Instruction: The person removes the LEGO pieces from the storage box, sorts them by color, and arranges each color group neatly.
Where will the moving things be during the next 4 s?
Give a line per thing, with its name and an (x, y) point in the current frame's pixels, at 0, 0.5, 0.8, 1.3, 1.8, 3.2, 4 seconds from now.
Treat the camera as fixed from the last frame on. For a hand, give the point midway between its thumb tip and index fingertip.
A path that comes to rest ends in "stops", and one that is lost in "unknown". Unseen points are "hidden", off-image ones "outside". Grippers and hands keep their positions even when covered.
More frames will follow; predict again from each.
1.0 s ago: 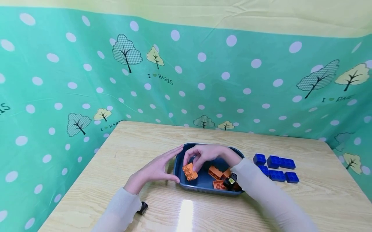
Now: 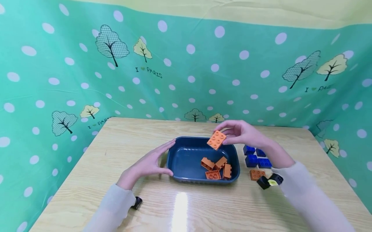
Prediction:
orange LEGO brick: (216, 140) (252, 141) (266, 148) (276, 159) (278, 166) (276, 176) (275, 176)
right hand: (217, 138) (256, 141) (270, 148) (280, 160) (282, 168) (278, 180) (278, 174)

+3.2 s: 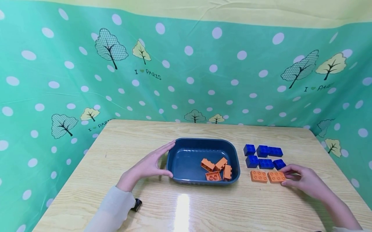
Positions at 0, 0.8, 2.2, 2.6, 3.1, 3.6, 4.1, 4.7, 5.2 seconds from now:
orange LEGO brick: (208, 165) (208, 165) (208, 165) (208, 165) (208, 165) (206, 166) (200, 174) (194, 173) (194, 171)
right hand: (279, 180) (278, 175) (233, 156) (215, 158) (206, 160) (206, 162) (199, 171) (198, 175) (197, 170)

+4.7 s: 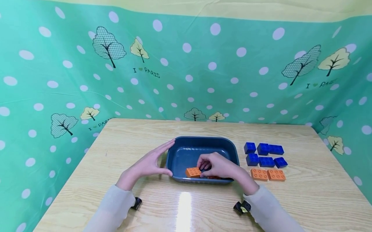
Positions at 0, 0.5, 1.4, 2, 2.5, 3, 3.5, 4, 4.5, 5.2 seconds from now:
orange LEGO brick: (194, 172) (193, 170) (205, 162) (239, 158) (276, 163) (291, 170) (294, 175) stops
right hand: (197, 174) (197, 169) (208, 161) (244, 157) (284, 163) (299, 173) (303, 177) (302, 176) (302, 177) (299, 169)

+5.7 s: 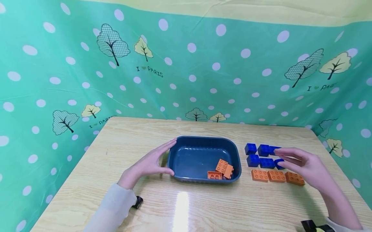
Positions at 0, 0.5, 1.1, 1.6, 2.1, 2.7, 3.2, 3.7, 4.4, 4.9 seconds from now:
orange LEGO brick: (222, 166) (222, 166) (222, 166) (221, 166) (212, 161) (208, 160) (208, 157) (228, 160) (260, 175) (262, 184)
right hand: (278, 158) (242, 155) (219, 163) (214, 164) (207, 158) (209, 161) (209, 158) (230, 161) (263, 177) (264, 186)

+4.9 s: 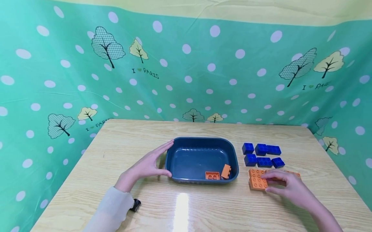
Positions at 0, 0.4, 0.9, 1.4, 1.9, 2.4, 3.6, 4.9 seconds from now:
orange LEGO brick: (226, 171) (226, 171) (226, 171) (226, 171) (226, 171) (226, 171) (222, 171) (233, 159)
right hand: (261, 185) (262, 188) (262, 191) (264, 189) (262, 179) (236, 164) (211, 165) (233, 155)

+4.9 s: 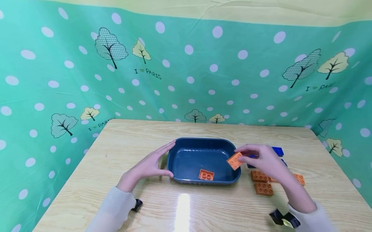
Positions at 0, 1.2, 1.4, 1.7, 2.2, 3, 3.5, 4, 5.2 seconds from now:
orange LEGO brick: (235, 160) (283, 188) stops
orange LEGO brick: (206, 175) (206, 175) (206, 175) (206, 175) (206, 175) (206, 175) (205, 174) (203, 172) (268, 166)
right hand: (235, 156) (289, 181) (285, 172) (261, 159) (221, 155) (205, 169) (202, 174) (201, 172) (265, 163)

